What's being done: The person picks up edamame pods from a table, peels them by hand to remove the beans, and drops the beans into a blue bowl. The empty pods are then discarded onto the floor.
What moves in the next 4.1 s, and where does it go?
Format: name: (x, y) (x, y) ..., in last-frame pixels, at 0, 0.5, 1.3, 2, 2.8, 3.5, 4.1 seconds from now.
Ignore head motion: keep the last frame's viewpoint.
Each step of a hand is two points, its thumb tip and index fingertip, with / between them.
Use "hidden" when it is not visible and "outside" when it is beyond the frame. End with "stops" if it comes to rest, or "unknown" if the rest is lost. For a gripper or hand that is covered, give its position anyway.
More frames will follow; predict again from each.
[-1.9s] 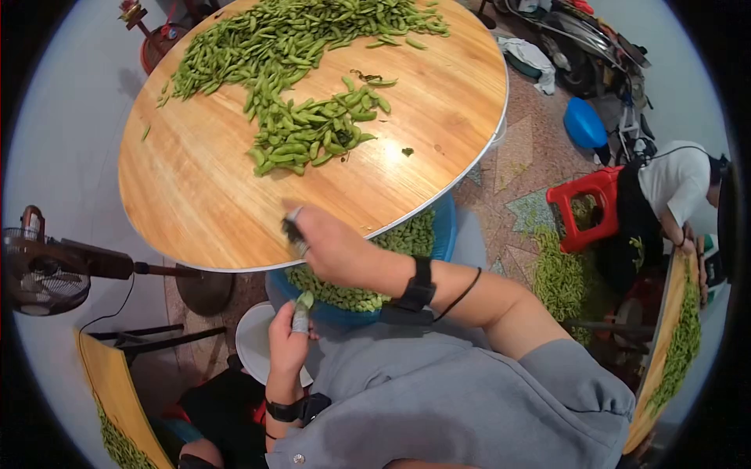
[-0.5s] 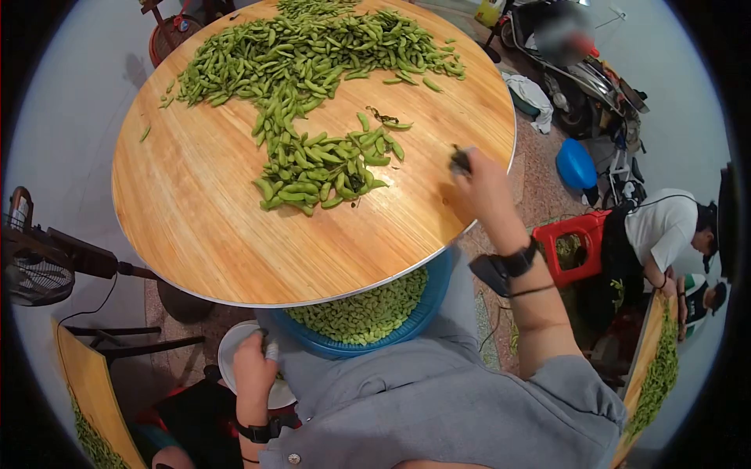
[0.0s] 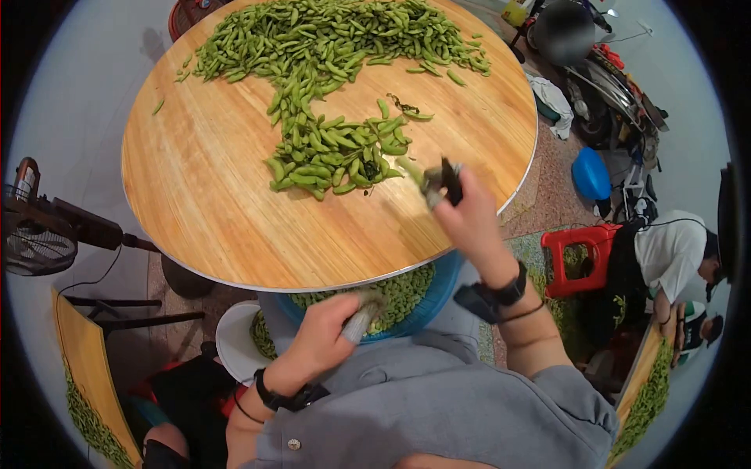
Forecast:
small black peeling knife: (451, 182) (383, 285) (378, 312) (392, 299) (378, 305) (407, 165) (398, 310)
green edamame pod: (411, 170) (361, 272) (360, 308) (364, 312) (366, 315) hidden hidden
left hand: (368, 317)/(374, 305) (360, 288)/(367, 287) (354, 320)/(360, 326) (354, 332)/(362, 327) (361, 328)/(367, 324) (245, 352)/(239, 336) (357, 310)/(364, 292)
right hand: (435, 190)/(442, 176) (395, 303)/(374, 278) (388, 324)/(365, 313) (382, 309)/(380, 295) (379, 322)/(384, 307) (400, 180)/(412, 169) (405, 310)/(402, 295)

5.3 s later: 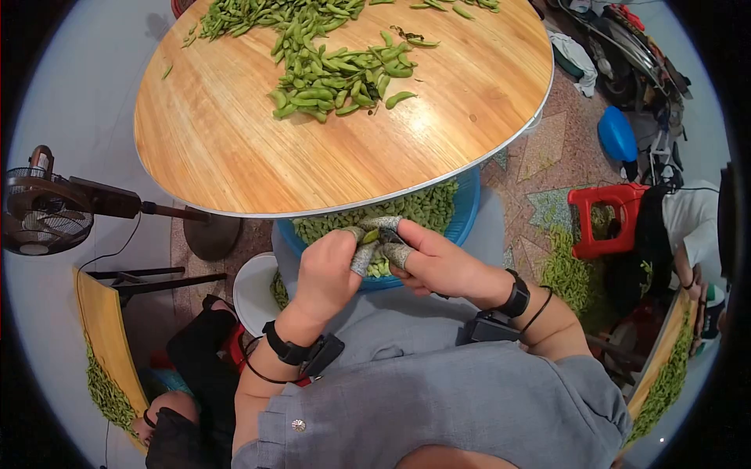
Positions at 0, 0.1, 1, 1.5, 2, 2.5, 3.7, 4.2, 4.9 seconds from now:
small black peeling knife: (391, 237) (391, 235) (408, 225) (399, 225) (421, 228) (408, 295) (400, 93) (417, 112) (423, 212)
green edamame pod: (371, 236) (370, 230) (364, 219) (376, 236) (294, 261) hidden hidden hidden hidden
green edamame pod: (400, 98) (400, 98) (400, 98) (400, 98) (400, 98) (400, 98) (382, 84) (407, 96) (397, 205)
left hand: (361, 251)/(355, 237) (353, 253)/(352, 238) (359, 236)/(367, 233) (374, 244)/(380, 245) (292, 274)/(287, 272) (373, 296)/(367, 281) (361, 254)/(351, 235) (383, 219)/(381, 204) (386, 225)/(399, 228)
right hand: (394, 255)/(370, 239) (394, 254)/(371, 239) (401, 244)/(399, 236) (394, 234)/(388, 219) (412, 244)/(401, 235) (403, 312)/(384, 302) (398, 106)/(412, 101) (419, 125)/(422, 111) (423, 222)/(411, 206)

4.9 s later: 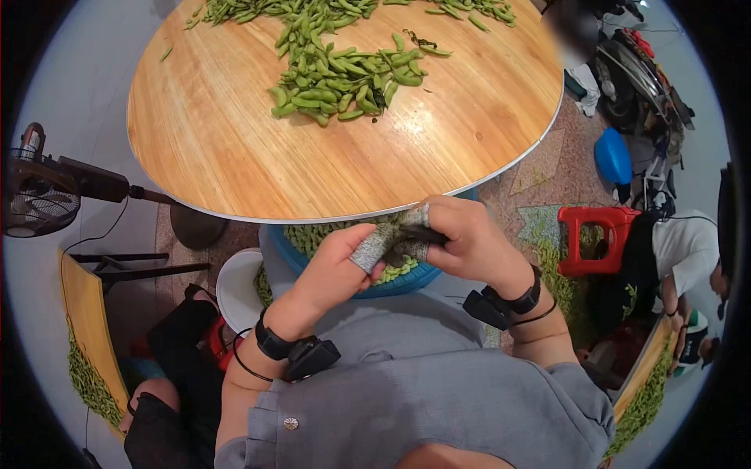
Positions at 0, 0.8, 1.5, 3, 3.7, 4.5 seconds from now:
small black peeling knife: (422, 234) (414, 244) (394, 251) (424, 235) (428, 253) (380, 120)
green edamame pod: (395, 223) (388, 232) (374, 248) (353, 238) (377, 253) (279, 254)
left hand: (382, 243)/(396, 247) (377, 252)/(376, 237) (359, 245)/(377, 248) (331, 244)/(337, 239) (373, 266)/(383, 254) (278, 268)/(282, 249)
right hand: (421, 244)/(410, 227) (420, 263)/(389, 239) (402, 258)/(376, 242) (422, 249)/(404, 229) (407, 276)/(413, 242) (363, 136)/(375, 123)

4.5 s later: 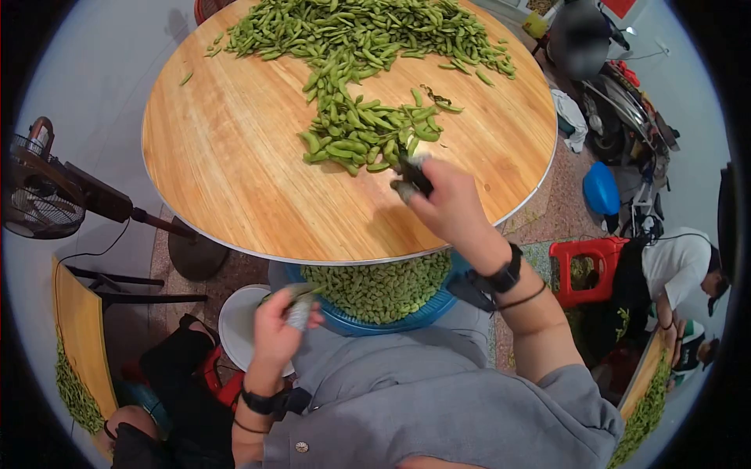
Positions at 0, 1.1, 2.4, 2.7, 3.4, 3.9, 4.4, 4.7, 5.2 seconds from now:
small black peeling knife: (414, 176) (416, 268) (428, 286) (423, 285) (407, 286) (416, 289) (429, 255) (401, 155) (438, 200)
green edamame pod: (378, 166) (388, 257) (400, 287) (393, 275) (387, 299) (393, 308) (322, 298) (265, 338) hidden
dark crumpled leaf: hidden hidden hidden hidden hidden (397, 158) (397, 158) (404, 171) (416, 195)
left hand: (308, 305)/(311, 288) (388, 283)/(395, 280) (407, 298)/(398, 293) (392, 295)/(385, 292) (377, 316)/(387, 316) (387, 315)/(391, 312) (317, 314)/(315, 315) (261, 335)/(249, 338) (380, 257)/(388, 244)
right hand: (400, 189)/(409, 178) (425, 290)/(398, 271) (431, 302)/(411, 286) (422, 298)/(404, 284) (402, 300)/(409, 284) (403, 302)/(405, 288) (416, 267)/(418, 250) (405, 166)/(413, 160) (417, 213)/(416, 195)

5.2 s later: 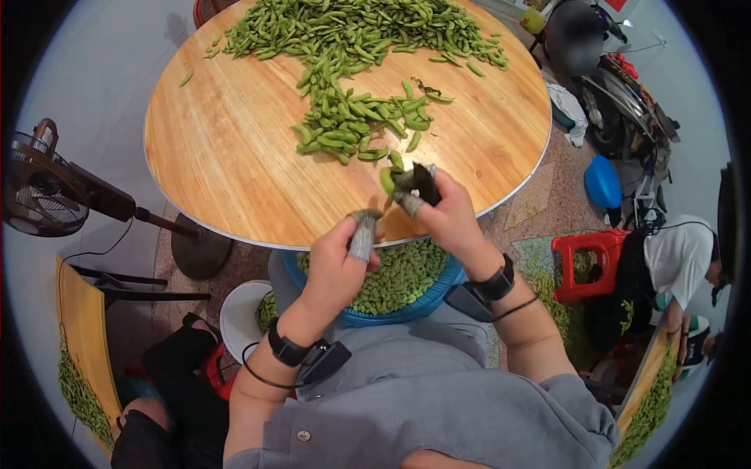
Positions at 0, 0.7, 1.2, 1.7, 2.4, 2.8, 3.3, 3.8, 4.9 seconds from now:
small black peeling knife: (426, 184) (406, 184) (408, 226) (408, 248) (410, 264) (422, 267) (409, 257) (406, 276) (405, 277)
green edamame pod: (387, 181) (369, 187) (370, 228) (385, 240) (387, 259) (396, 270) (383, 274) (378, 296) (383, 278)
left hand: (369, 241)/(377, 228) (367, 206)/(367, 203) (367, 242)/(374, 242) (378, 263)/(372, 258) (384, 271)/(372, 268) (379, 294)/(381, 286) (381, 298)/(385, 299) (366, 278)/(377, 272) (383, 288)/(387, 290)
right hand: (405, 197)/(404, 180) (392, 189)/(385, 188) (403, 240)/(389, 216) (412, 264)/(392, 232) (414, 283)/(396, 269) (413, 286)/(417, 265) (409, 268)/(411, 253) (396, 295)/(397, 283) (412, 293)/(392, 272)

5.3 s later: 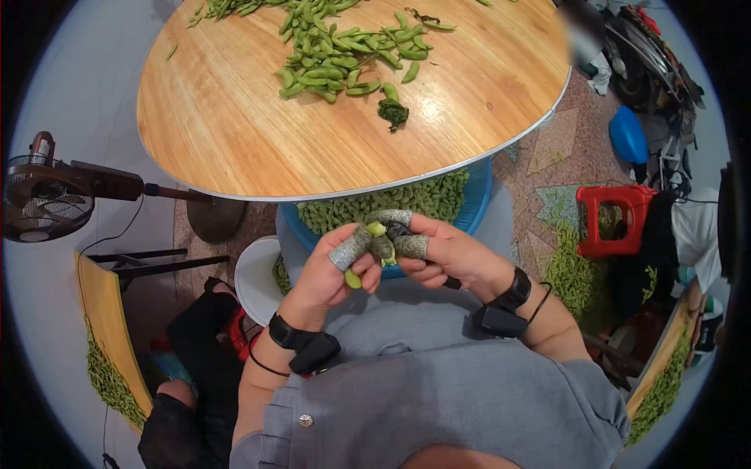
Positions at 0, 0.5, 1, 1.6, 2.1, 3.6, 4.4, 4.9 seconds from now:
small black peeling knife: (398, 231) (395, 227) (411, 219) (396, 133) (391, 79) (407, 222) (416, 205) (405, 220)
green edamame pod: (372, 233) (368, 218) (388, 236) (347, 202) (254, 235) hidden hidden hidden
green edamame pod: (391, 91) (391, 91) (391, 91) (391, 91) (381, 89) (389, 221) (389, 229) (378, 231)
dark crumpled leaf: (393, 113) (393, 113) (393, 113) (374, 131) hidden hidden hidden hidden
left hand: (363, 234)/(374, 246) (369, 242)/(359, 231) (370, 261)/(378, 248) (352, 219)/(365, 203) (255, 246)/(257, 226) (374, 249)/(379, 248) (376, 237)/(383, 244) (369, 246)/(363, 250)
right hand: (405, 245)/(379, 228) (396, 244)/(377, 233) (403, 238)/(411, 224) (393, 145)/(399, 133) (392, 94)/(402, 84) (408, 226)/(379, 216) (397, 216)/(393, 213) (397, 231)/(399, 218)

